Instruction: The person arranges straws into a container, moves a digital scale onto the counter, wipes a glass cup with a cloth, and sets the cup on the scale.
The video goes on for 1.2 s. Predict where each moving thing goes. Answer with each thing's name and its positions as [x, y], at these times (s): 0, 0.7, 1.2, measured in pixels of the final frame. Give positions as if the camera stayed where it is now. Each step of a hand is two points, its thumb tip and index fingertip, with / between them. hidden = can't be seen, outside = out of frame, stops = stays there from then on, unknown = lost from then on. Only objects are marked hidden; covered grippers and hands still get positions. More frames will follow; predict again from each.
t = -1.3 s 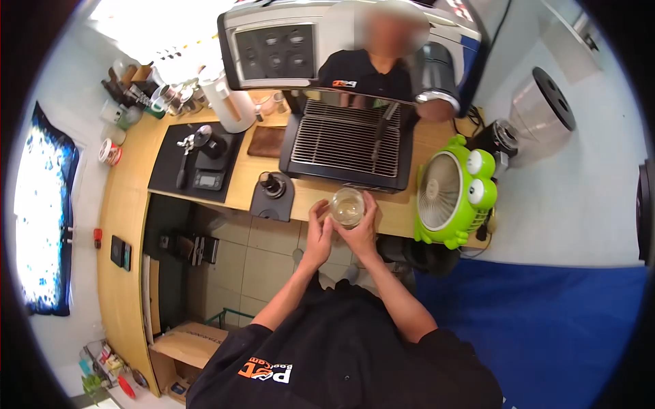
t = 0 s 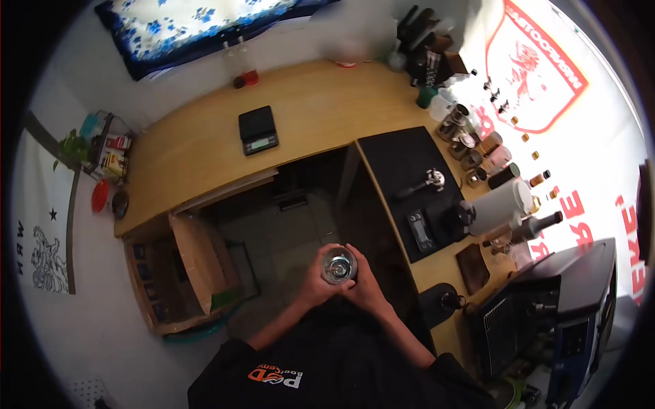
clear glass cup: [339, 266] [285, 170] [253, 119]
left hand: [354, 287]/[340, 248] [300, 182]/[272, 158] [264, 127]/[241, 111]
right hand: [337, 283]/[348, 249] [293, 182]/[290, 148] [259, 131]/[263, 106]

